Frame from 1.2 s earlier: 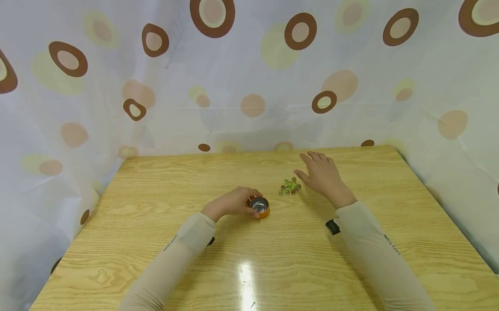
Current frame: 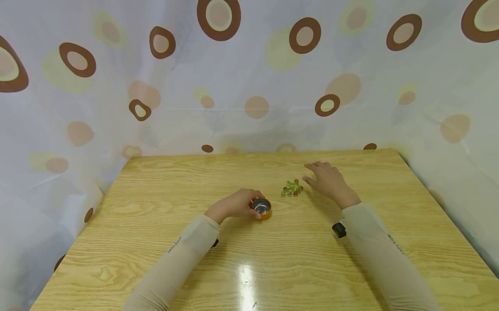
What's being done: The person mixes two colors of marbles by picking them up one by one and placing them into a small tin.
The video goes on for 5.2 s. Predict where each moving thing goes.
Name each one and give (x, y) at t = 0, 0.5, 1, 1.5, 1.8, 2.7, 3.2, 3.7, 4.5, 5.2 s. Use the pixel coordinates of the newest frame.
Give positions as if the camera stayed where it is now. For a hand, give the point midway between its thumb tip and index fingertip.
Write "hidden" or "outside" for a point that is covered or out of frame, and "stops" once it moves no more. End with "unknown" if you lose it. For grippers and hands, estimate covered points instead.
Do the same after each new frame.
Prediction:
green glass marble: (284, 194) (284, 194) (284, 194) (284, 194) (283, 195) (282, 193) (277, 194) (268, 199) (266, 201) (264, 206)
right hand: (308, 172) (301, 182) (290, 190) (287, 193) (286, 194) (287, 192) (282, 194) (274, 199) stops

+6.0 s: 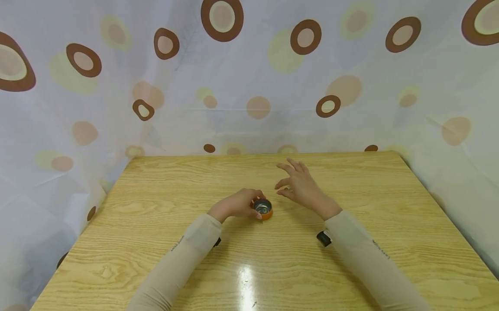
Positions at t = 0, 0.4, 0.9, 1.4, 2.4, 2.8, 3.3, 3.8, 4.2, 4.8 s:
green glass marble: hidden hidden hidden (301, 189) (303, 190) (302, 189) (302, 188) (293, 185) (281, 188) (268, 202)
right hand: (282, 190) (290, 186) (298, 183) (304, 184) (307, 188) unknown

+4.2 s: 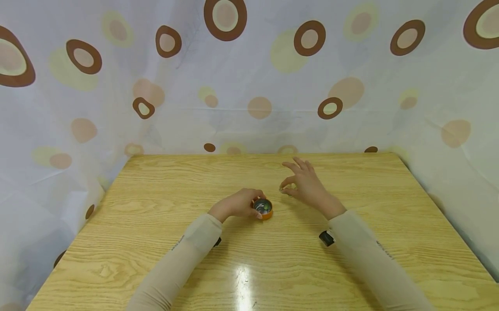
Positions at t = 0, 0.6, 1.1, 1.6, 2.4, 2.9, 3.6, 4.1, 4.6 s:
green glass marble: (281, 189) (269, 203) (267, 206) (265, 208) hidden hidden hidden hidden hidden
green glass marble: hidden (313, 185) (317, 186) (320, 188) (328, 184) hidden hidden (350, 181) (351, 182)
right hand: (286, 190) (274, 203) (272, 206) (271, 206) (281, 193) (303, 177) (334, 172) (352, 177) (352, 180)

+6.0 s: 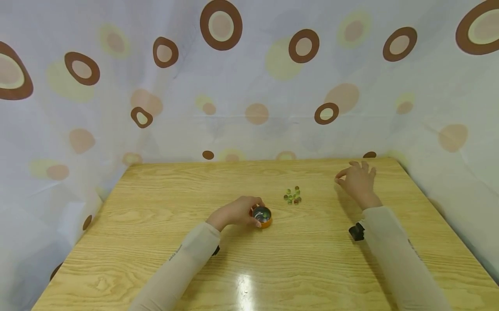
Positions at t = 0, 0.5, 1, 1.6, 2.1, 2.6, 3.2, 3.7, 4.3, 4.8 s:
green glass marble: (336, 180) (326, 176) (303, 180) (280, 196) (268, 210) (267, 212) hidden hidden hidden hidden
right hand: (338, 178) (330, 175) (308, 180) (286, 196) (274, 210) (272, 212) (282, 201) (296, 189) (309, 188) (304, 184)

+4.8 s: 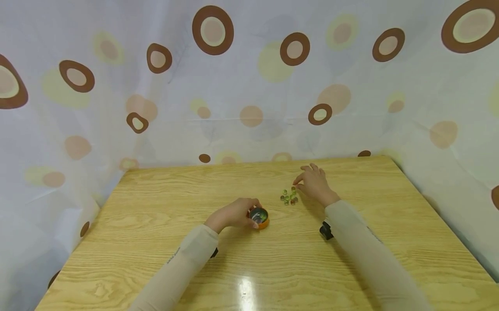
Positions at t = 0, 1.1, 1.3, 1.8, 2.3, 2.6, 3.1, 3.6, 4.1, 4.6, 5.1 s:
brown glass marble: (293, 188) (295, 188) (297, 187) (294, 187) (288, 191) (276, 193) (263, 206) (259, 212) hidden hidden hidden
right hand: (299, 185) (298, 186) (300, 186) (299, 186) (292, 190) (281, 193) (268, 205) (265, 213) (272, 204) (285, 190) (290, 187)

